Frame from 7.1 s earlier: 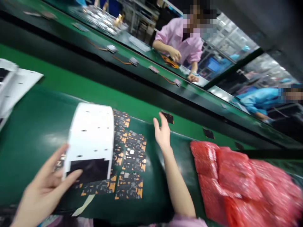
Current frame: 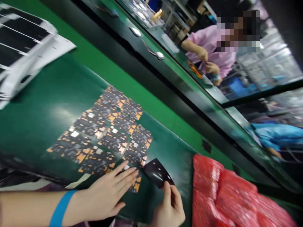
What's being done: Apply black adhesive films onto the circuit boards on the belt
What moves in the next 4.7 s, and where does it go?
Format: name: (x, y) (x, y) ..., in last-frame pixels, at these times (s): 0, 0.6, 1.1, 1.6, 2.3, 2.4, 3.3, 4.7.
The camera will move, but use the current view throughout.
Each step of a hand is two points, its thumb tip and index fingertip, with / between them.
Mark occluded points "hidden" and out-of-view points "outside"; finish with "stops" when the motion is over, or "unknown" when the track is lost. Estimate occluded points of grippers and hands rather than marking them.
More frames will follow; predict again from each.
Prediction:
black adhesive film: (159, 173) (136, 177) (132, 183) (132, 182) (133, 181) (133, 181) (132, 181) (133, 176)
left hand: (132, 202)/(138, 179) (122, 188)/(131, 166) (118, 188)/(128, 168) (119, 187)/(128, 168) (121, 181)/(127, 167) (121, 180)/(126, 168) (121, 180)/(126, 168) (122, 179)/(124, 176)
right hand: (168, 183)/(166, 186) (146, 178)/(146, 187) (142, 184)/(143, 192) (142, 184)/(142, 192) (143, 183)/(143, 191) (143, 183)/(144, 191) (141, 183)/(142, 193) (147, 181)/(141, 182)

